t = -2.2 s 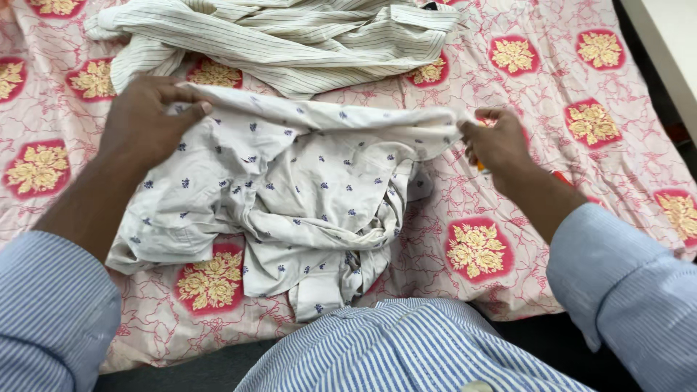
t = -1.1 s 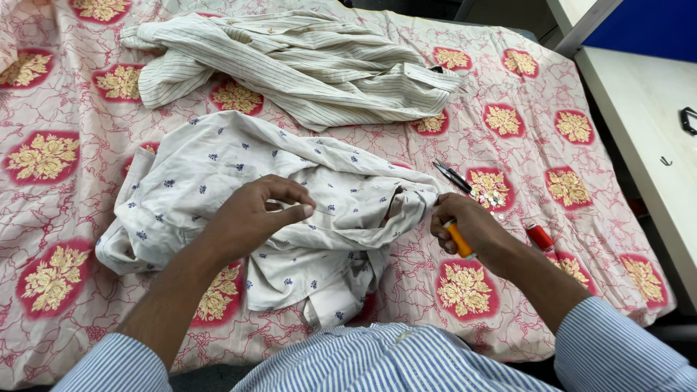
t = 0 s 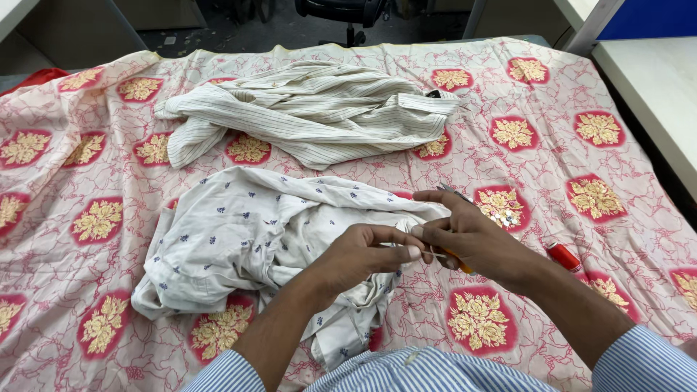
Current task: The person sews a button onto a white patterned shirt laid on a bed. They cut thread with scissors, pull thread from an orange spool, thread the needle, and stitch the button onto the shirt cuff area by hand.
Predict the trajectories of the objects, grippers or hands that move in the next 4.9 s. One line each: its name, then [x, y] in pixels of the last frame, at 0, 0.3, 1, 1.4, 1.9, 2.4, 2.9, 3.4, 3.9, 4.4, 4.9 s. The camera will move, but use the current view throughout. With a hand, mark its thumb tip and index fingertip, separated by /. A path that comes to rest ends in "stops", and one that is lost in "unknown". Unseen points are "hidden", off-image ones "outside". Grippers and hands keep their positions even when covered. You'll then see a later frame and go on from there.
orange thread spool: [460, 262] [459, 260] [459, 253] [458, 285] [451, 281] [444, 277] hidden hidden hidden hidden hidden
sewing needle: [433, 254] hidden hidden hidden hidden [416, 249] [421, 248] [414, 249] [412, 246] [406, 249] [405, 246]
left hand: [414, 252]/[420, 252] [427, 292]/[430, 288] [400, 231]/[405, 233] [402, 258]/[406, 265] [409, 263]/[413, 260] [403, 261]/[406, 258] [407, 257]/[411, 257] [404, 255]/[409, 254] [405, 252]/[407, 253] [402, 253]/[402, 253] [399, 256]/[398, 256]
right hand: [415, 229]/[411, 202] [423, 258]/[399, 235] [418, 222]/[403, 230] [436, 264]/[422, 263] [435, 270]/[429, 273] [433, 255]/[422, 250] [425, 245]/[418, 258] [420, 253]/[413, 257] [417, 249]/[411, 260] [415, 257]/[408, 259] [409, 258]/[404, 261]

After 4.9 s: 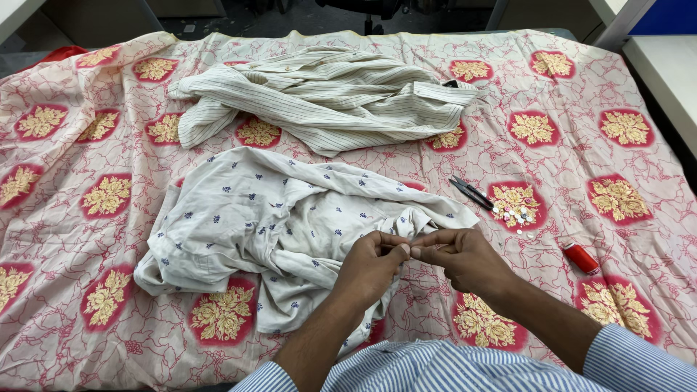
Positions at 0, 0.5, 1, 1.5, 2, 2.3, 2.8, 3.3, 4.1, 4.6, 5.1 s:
orange thread spool: hidden [477, 241] hidden hidden hidden hidden [470, 265] hidden hidden [470, 263] [470, 263]
sewing needle: [413, 239] [412, 235] [411, 232] [418, 223] [426, 213] [430, 213] [414, 219] [414, 217] [414, 214] [411, 220] [407, 227]
left hand: [406, 249]/[404, 249] [411, 254]/[407, 255] [408, 237]/[407, 237] [418, 227]/[418, 227] [414, 223]/[417, 223] [415, 223]/[416, 222] [408, 216]/[410, 217] [401, 215]/[403, 216] [404, 217]/[410, 220] [404, 242]/[394, 250] [405, 231]/[393, 237]
right hand: [416, 251]/[411, 255] [416, 254]/[416, 262] [417, 236]/[414, 241] [423, 222]/[417, 229] [428, 221]/[423, 231] [424, 216]/[418, 226] [424, 223]/[416, 223] [415, 220]/[410, 227] [429, 215]/[427, 227] [431, 222]/[427, 227] [419, 222]/[418, 226]

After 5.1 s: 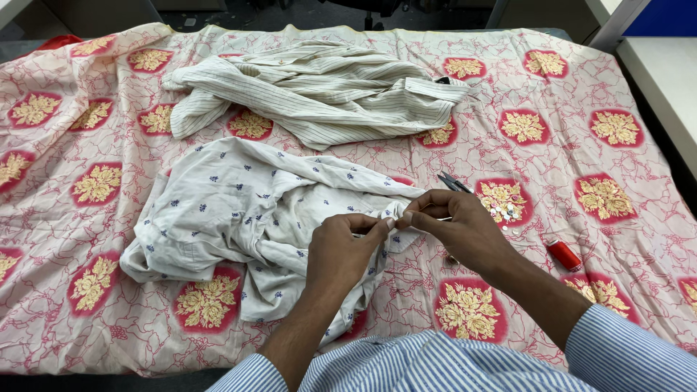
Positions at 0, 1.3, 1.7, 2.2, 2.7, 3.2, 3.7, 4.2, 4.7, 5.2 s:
sewing needle: [394, 221] hidden [404, 207] hidden hidden hidden hidden [398, 227] [398, 221] hidden
left hand: [391, 224]/[381, 231] [397, 213]/[397, 218] [393, 206]/[397, 207] [397, 201]/[400, 202] [399, 226]/[392, 225] [409, 242]/[401, 241] [400, 241]/[395, 237] [392, 234]/[386, 232] [392, 225]/[387, 226] [391, 220]/[394, 223]
right hand: [406, 216]/[406, 220] [413, 221]/[403, 224] [421, 208]/[415, 217] [420, 208]/[414, 217] [408, 240]/[424, 237] [410, 254]/[420, 240] [404, 251]/[412, 240] [407, 232]/[409, 234] [414, 220]/[408, 225] [413, 225]/[403, 222]

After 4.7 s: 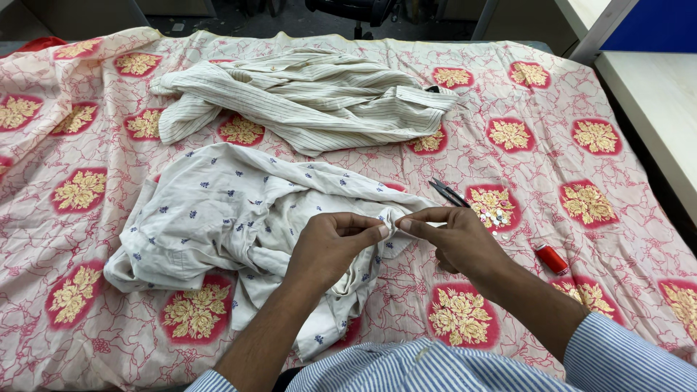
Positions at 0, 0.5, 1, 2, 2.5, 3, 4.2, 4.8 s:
sewing needle: [391, 226] hidden hidden [407, 194] [405, 197] hidden hidden hidden
left hand: [386, 231]/[379, 232] [384, 226]/[386, 228] [386, 237]/[383, 235] [396, 199]/[398, 198] [393, 202]/[397, 197] [382, 221]/[376, 217] [367, 233]/[364, 231] [359, 232]/[363, 234]
right hand: [406, 225]/[400, 230] [405, 230]/[396, 228] [401, 237]/[398, 235] [440, 176]/[421, 177] [422, 193]/[406, 202] [420, 230]/[407, 219] [375, 236]/[372, 230] [374, 243]/[372, 239]

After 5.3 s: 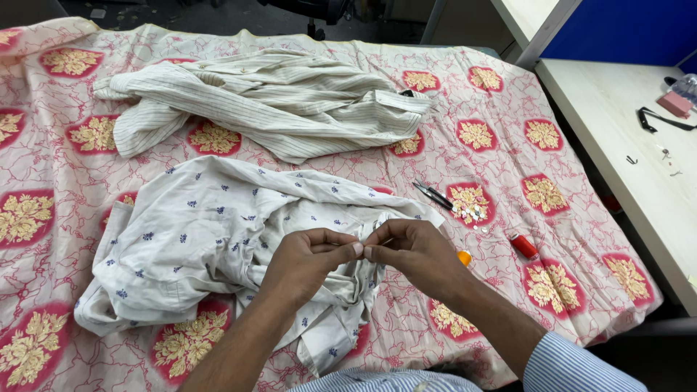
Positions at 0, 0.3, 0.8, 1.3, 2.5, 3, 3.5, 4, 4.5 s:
sewing needle: hidden hidden [345, 222] hidden [361, 154] hidden hidden hidden hidden
left hand: [360, 247]/[357, 247] [354, 234]/[352, 236] [340, 226]/[338, 230] [337, 226]/[338, 231] [363, 172]/[360, 165] [360, 190]/[365, 201] [350, 208]/[357, 213] [338, 241]/[351, 246] [340, 225]/[346, 236]
right hand: [366, 253]/[366, 253] [364, 239]/[364, 242] [353, 225]/[351, 228] [368, 211]/[367, 220] [380, 157]/[368, 160] [383, 190]/[376, 175] [370, 212]/[363, 198] [355, 248]/[347, 235] [357, 232]/[360, 233]

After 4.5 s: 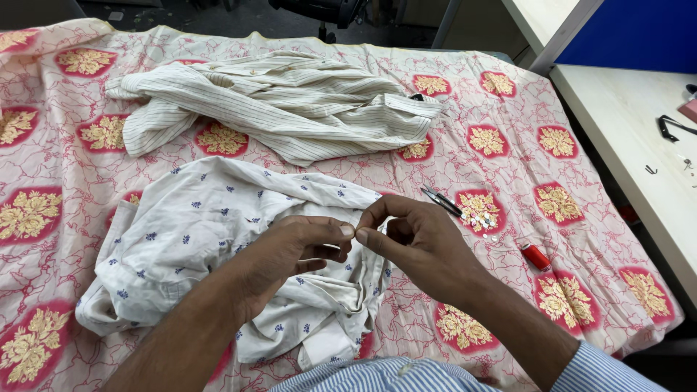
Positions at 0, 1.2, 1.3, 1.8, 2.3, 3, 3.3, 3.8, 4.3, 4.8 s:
sewing needle: hidden [397, 157] [402, 160] [418, 161] [422, 162] [423, 162] [422, 164] [419, 160] [403, 179] [390, 193]
left hand: [345, 230]/[351, 242] [385, 173]/[387, 167] [393, 176]/[395, 168] [416, 179]/[407, 169] [425, 173]/[414, 163] [421, 179]/[404, 166] [426, 179]/[408, 165] [421, 179]/[402, 164] [396, 202]/[377, 202] [380, 196]/[378, 186]
right hand: [362, 238]/[366, 238] [417, 149]/[405, 162] [416, 153]/[405, 165] [431, 159]/[413, 162] [434, 158]/[422, 165] [432, 160]/[421, 163] [429, 161]/[420, 165] [432, 160]/[411, 157] [408, 184]/[395, 191] [399, 193]/[390, 207]

